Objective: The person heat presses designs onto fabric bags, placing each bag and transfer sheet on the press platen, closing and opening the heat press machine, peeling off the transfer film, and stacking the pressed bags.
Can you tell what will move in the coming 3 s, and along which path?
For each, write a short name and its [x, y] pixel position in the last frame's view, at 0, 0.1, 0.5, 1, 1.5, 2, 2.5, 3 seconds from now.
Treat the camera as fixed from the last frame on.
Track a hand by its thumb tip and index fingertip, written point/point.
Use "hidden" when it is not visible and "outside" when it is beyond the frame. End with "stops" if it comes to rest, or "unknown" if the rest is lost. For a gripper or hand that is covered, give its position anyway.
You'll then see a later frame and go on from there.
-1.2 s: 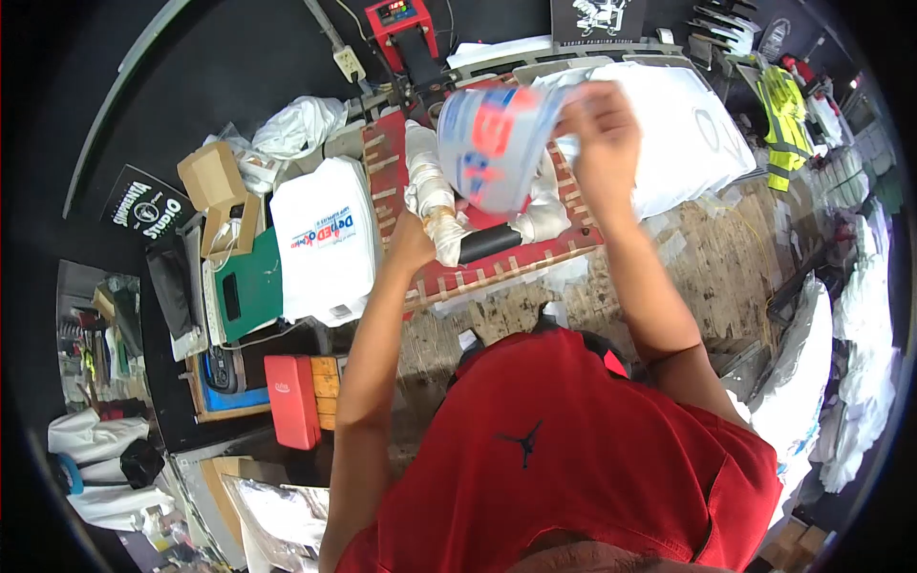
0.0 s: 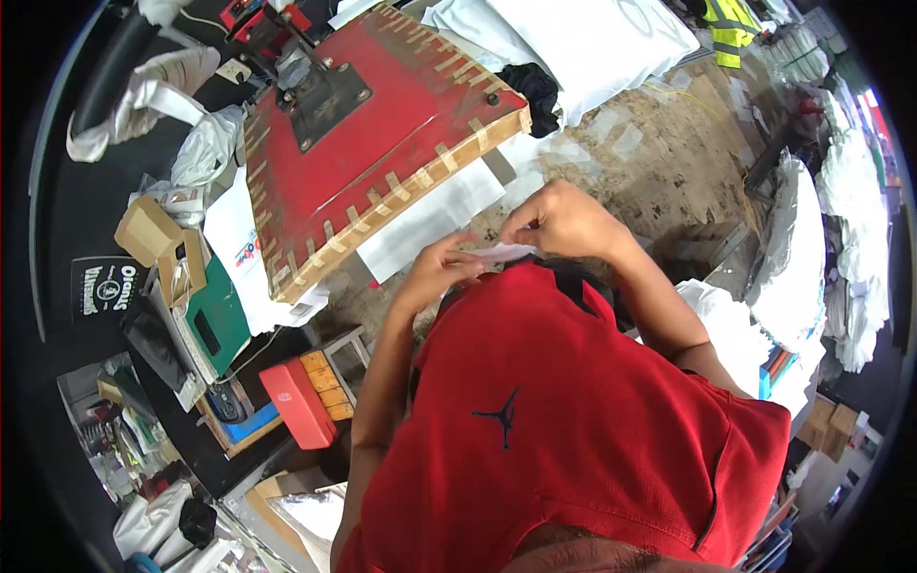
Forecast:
transfer film with red and blue logo: [497, 254] [501, 257] [484, 259] [435, 225] [424, 188] [418, 188] [412, 182] [413, 183]
left hand: [476, 256]/[479, 236] [441, 243]/[464, 241] [435, 254]/[458, 264] [394, 262]/[389, 251] [401, 208]/[378, 199] [446, 211]/[416, 192] [450, 213]/[422, 192] [450, 214]/[424, 193]
right hand: [519, 240]/[510, 234] [516, 239]/[506, 233] [491, 254]/[484, 248] [491, 202]/[481, 199] [452, 161]/[447, 152] [452, 166]/[450, 158] [456, 167]/[452, 158] [462, 176]/[455, 162]

